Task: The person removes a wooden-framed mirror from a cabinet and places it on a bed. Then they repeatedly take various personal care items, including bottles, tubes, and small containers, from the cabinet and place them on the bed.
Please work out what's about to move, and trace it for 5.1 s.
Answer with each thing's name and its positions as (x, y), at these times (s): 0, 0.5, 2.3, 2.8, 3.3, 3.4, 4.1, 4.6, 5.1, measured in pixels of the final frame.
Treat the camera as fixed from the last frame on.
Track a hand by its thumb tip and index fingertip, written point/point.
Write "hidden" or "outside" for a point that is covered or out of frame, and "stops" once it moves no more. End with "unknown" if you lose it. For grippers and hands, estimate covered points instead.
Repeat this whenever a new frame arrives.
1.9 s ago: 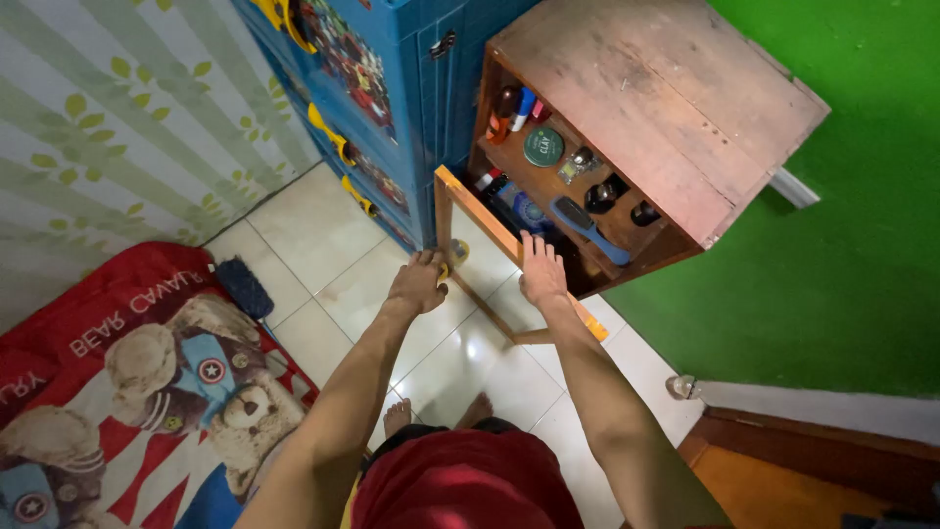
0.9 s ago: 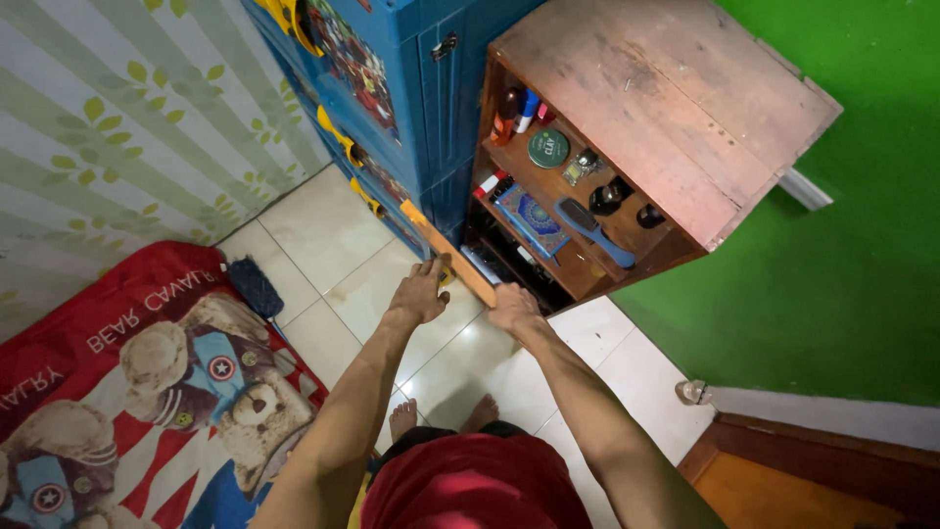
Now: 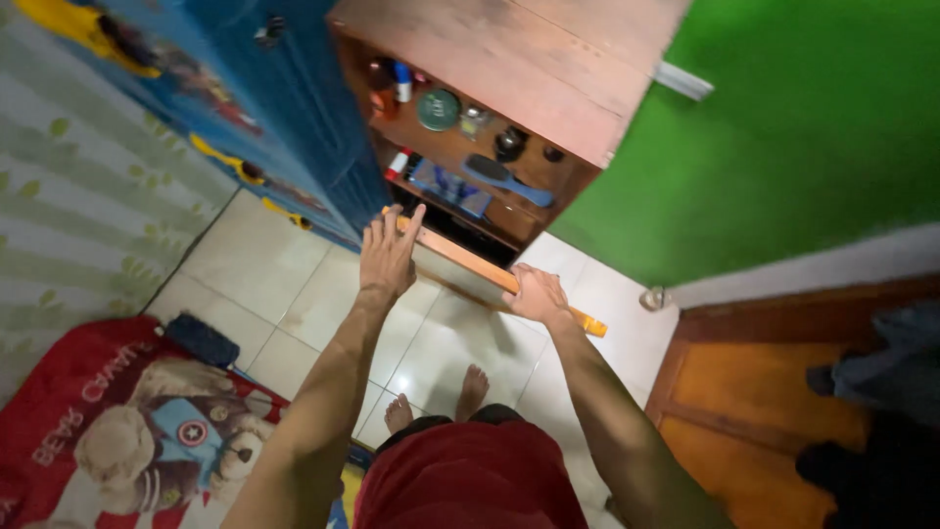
wooden-framed mirror: (477, 275) (550, 295) (625, 326) (531, 282) (414, 264) (407, 263) (401, 267) (394, 260) (310, 314)
left hand: (406, 261)/(420, 204) (486, 262)/(490, 220) (584, 309)/(577, 288) (463, 292)/(452, 277) (311, 286)/(289, 271) (304, 287)/(281, 274) (291, 273)/(273, 266) (280, 267)/(251, 263) (138, 347)/(159, 345)
right hand: (507, 294)/(513, 278) (581, 325)/(590, 312) (782, 349)/(778, 343) (692, 320)/(658, 285) (603, 209)/(576, 208) (597, 202)/(569, 197) (595, 211)/(578, 194) (573, 215)/(546, 206) (472, 201)/(445, 195)

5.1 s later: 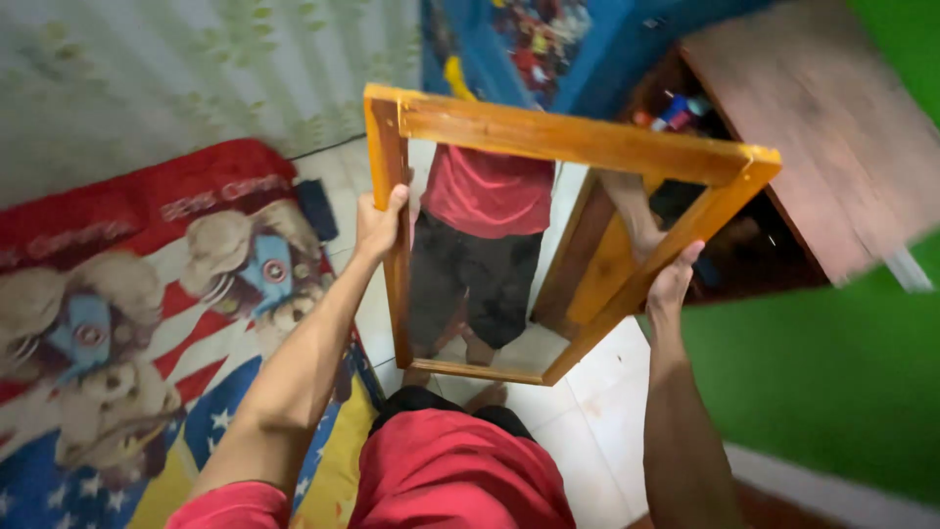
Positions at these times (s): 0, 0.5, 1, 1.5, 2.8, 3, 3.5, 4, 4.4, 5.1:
wooden-framed mirror: (511, 250) (389, 259) (285, 313) (160, 374) outside outside outside outside outside outside
left hand: (403, 189)/(402, 199) (239, 277)/(242, 263) (100, 425)/(103, 398) outside outside outside outside outside outside outside
right hand: (700, 248)/(663, 232) (545, 174)/(520, 164) (408, 160)/(382, 154) (270, 172)/(248, 181) outside outside outside outside outside outside

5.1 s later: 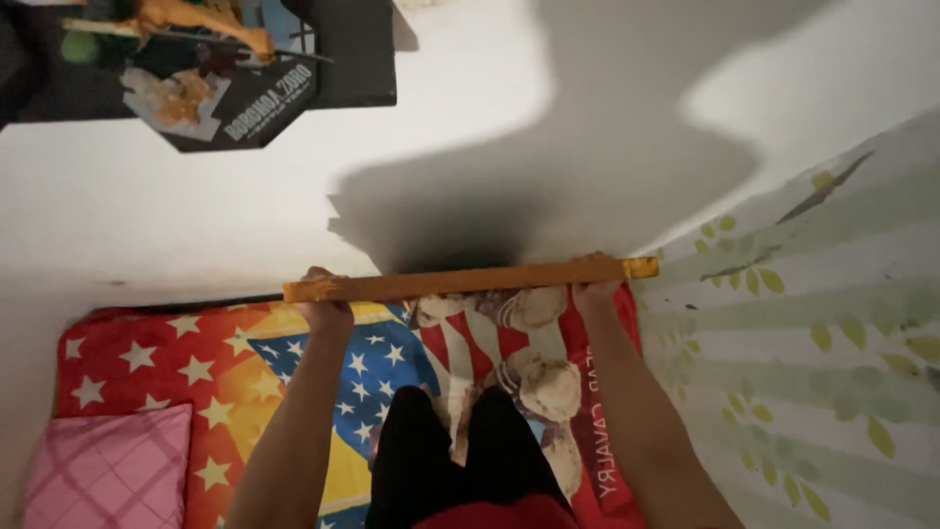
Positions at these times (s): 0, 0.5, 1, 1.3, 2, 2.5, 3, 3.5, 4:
wooden-framed mirror: (470, 279) (465, 250) (468, 232) (465, 222) (455, 224) (458, 215) (450, 212) (446, 209) (433, 203)
left hand: (309, 275)/(317, 280) (320, 245)/(329, 241) (338, 223)/(347, 211) (338, 220)/(346, 210) (334, 224)/(341, 213) (336, 214)/(345, 204) (358, 193)/(347, 196) (350, 190)/(344, 190) (345, 188)/(331, 188)
right hand: (618, 254)/(601, 258) (601, 231)/(584, 230) (587, 211)/(573, 206) (579, 202)/(567, 196) (567, 209)/(556, 202) (567, 191)/(557, 186) (552, 184)/(550, 186) (550, 170)/(553, 175) (540, 171)/(544, 173)

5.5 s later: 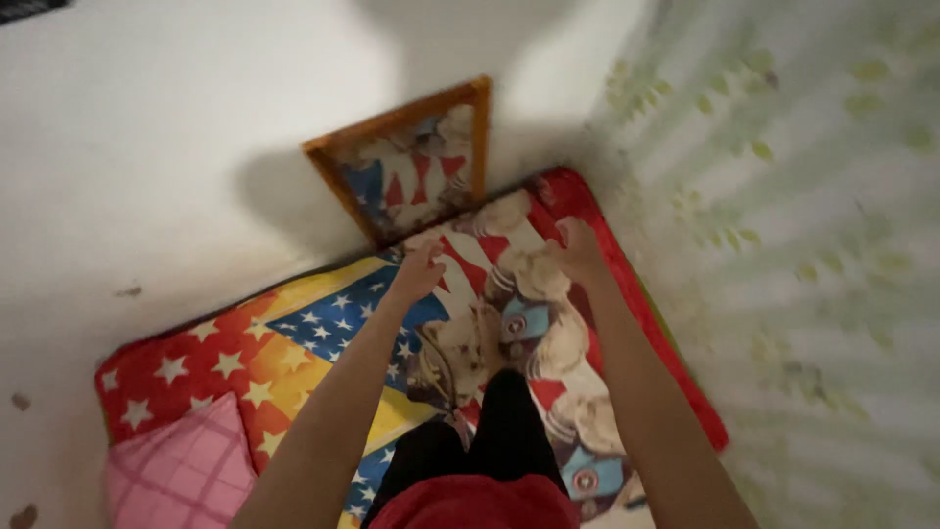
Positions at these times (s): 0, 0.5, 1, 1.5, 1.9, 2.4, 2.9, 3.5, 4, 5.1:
left hand: (443, 267)/(439, 247) (564, 368)/(566, 340) (623, 479)/(631, 462) outside outside outside unknown
right hand: (550, 243)/(560, 228) (648, 378)/(663, 361) outside outside unknown

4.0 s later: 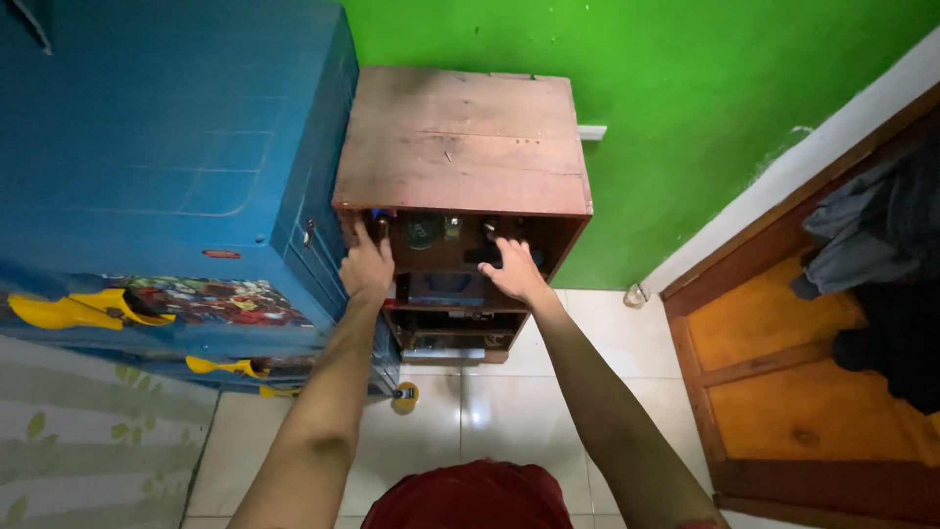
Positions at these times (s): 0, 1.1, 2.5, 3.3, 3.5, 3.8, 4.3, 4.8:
orange bottle with dark cap: hidden (409, 225) (439, 313) (445, 324) (445, 334) (444, 344) (433, 342) (405, 342)
blue hairbrush: (491, 256) (491, 256) (522, 242) (485, 282) (483, 280) (483, 282) (466, 272) (466, 272)
white bottle with blue cap: (378, 217) (378, 217) (378, 217) (378, 217) (378, 217) (378, 217) (378, 217) (403, 227)
left hand: (387, 240)/(358, 211) (416, 241)/(395, 212) (470, 317)/(445, 303) (475, 332)/(451, 317) (473, 339)/(450, 320) (470, 348)/(449, 331) (418, 328)/(436, 332) (389, 331)/(400, 328)
right hand: (482, 268)/(496, 239) (476, 272)/(480, 251) (541, 254)/(540, 238) (514, 300)/(506, 285) (502, 296)/(500, 287) (498, 281)/(498, 274) (465, 285)/(455, 275) (403, 235)/(400, 201)

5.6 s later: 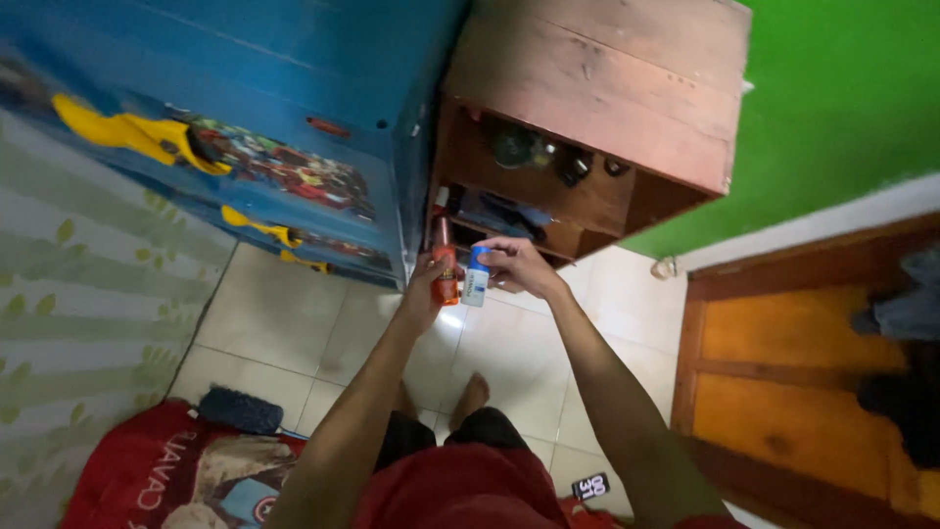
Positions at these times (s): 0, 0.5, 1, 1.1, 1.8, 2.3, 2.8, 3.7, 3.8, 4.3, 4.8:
orange bottle with dark cap: (445, 264) (466, 253) (463, 241) (467, 241) (460, 244) (442, 243) (466, 259) hidden hidden hidden hidden
white bottle with blue cap: (476, 276) (488, 264) (481, 260) (485, 259) (481, 259) (463, 256) (470, 256) (483, 255) (480, 252) (478, 241) (467, 236)
pink bottle with light blue cap: hidden hidden hidden hidden hidden (501, 149) (491, 260) (465, 256) (461, 253) (448, 236) (432, 227)
left hand: (444, 258)/(446, 254) (487, 279)/(477, 241) (489, 267)/(470, 235) (493, 267)/(474, 234) (492, 263)/(467, 234) (473, 266)/(444, 227) (457, 244)/(478, 237) (458, 239)/(478, 241) (453, 238)/(476, 239) (441, 219)/(466, 225) (426, 209)/(444, 211)
right hand: (482, 256)/(475, 249) (490, 254)/(490, 246) (565, 194)/(573, 189) (574, 183)/(592, 176) (492, 152)/(506, 130) (489, 159)/(509, 147) (493, 253)/(500, 246) (496, 204)/(498, 215) (503, 190)/(505, 200) (487, 123)/(509, 108) (504, 69)/(525, 51)

